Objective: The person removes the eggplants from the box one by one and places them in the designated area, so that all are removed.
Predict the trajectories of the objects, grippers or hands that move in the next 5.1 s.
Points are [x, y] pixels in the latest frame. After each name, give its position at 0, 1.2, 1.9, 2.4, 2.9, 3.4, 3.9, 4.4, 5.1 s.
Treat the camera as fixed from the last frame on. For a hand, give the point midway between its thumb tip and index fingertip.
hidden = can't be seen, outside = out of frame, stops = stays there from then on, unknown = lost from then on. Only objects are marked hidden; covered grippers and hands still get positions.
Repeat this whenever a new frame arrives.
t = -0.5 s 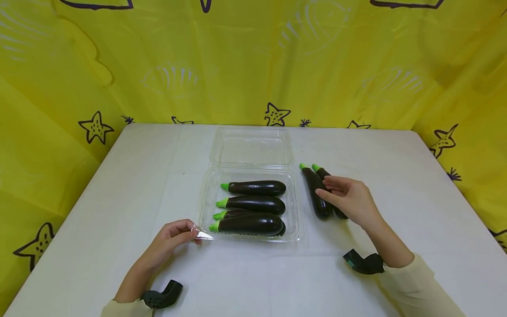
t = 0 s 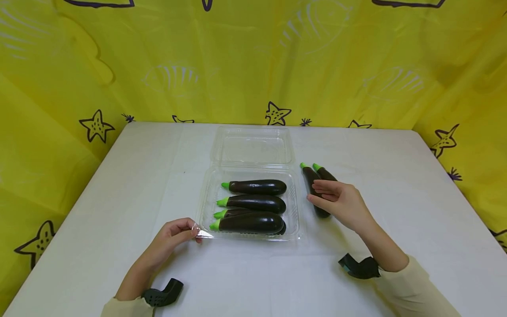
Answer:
dark purple eggplant with green stem: [249, 223] [249, 223] [249, 223] [247, 222] [251, 206] [275, 189] [297, 182] [322, 173] [340, 173]
right hand: [315, 191] [271, 206] [250, 216] [248, 221] [258, 208] [283, 191] [306, 183] [333, 173] [351, 172]

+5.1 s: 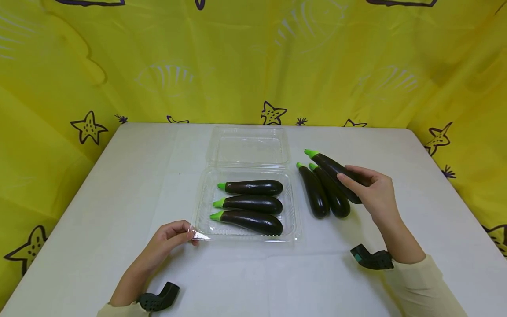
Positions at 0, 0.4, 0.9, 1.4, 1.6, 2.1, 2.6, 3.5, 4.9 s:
dark purple eggplant with green stem: [336, 173] [344, 176] [348, 178] [349, 180] [349, 181] [347, 183] stops
right hand: [347, 172] [355, 173] [360, 176] [360, 177] [359, 178] [358, 180] [356, 182] [356, 184] [342, 172]

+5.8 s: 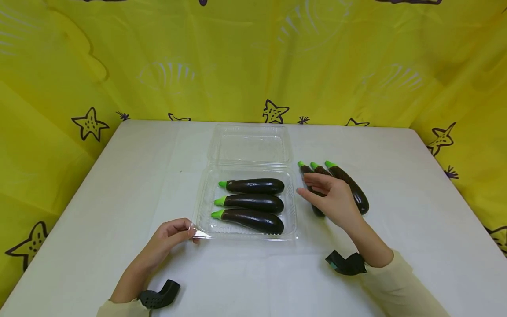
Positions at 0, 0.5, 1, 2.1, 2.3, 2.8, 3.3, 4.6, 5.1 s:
dark purple eggplant with green stem: [250, 219] [250, 219] [250, 219] [248, 218] [248, 219] [247, 221] [247, 204] [298, 170] [322, 167]
right hand: [305, 184] [285, 196] [269, 209] [258, 221] [259, 221] [259, 224] [262, 210] [310, 177] [335, 174]

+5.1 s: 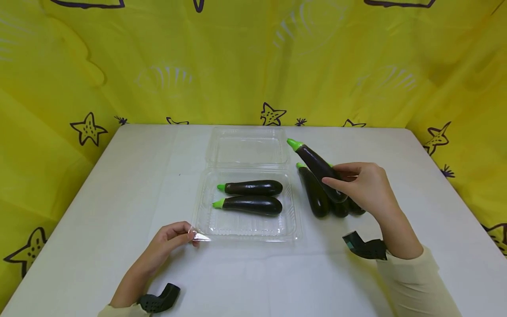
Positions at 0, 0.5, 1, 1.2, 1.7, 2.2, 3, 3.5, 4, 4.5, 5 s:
dark purple eggplant with green stem: [319, 168] [341, 169] [362, 170] [367, 173] [370, 176] [369, 182] [364, 185] stops
right hand: [332, 175] [353, 176] [373, 177] [378, 178] [381, 181] [379, 186] [376, 189] [376, 189] [376, 189] [375, 185] [369, 179]

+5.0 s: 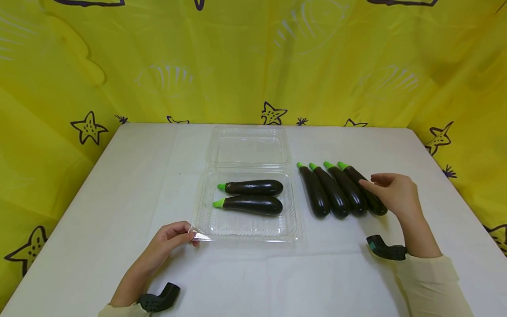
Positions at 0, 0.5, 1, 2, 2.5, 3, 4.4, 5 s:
dark purple eggplant with green stem: [250, 204] [250, 204] [250, 204] [250, 204] [250, 204] [250, 204] [247, 202] [251, 191]
right hand: [371, 180] [353, 179] [332, 182] [292, 193] [275, 200] [267, 205] [266, 206] [272, 198]

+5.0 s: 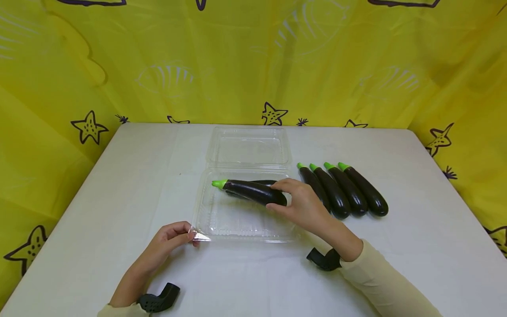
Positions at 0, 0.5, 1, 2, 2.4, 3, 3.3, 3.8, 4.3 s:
dark purple eggplant with green stem: [252, 191] [265, 182] [285, 176] [335, 169] [349, 167] [368, 165] [378, 169] [386, 175] [384, 180]
right hand: [272, 198] [286, 192] [304, 187] [353, 181] [368, 181] [388, 180] [397, 181] [403, 187] [400, 191]

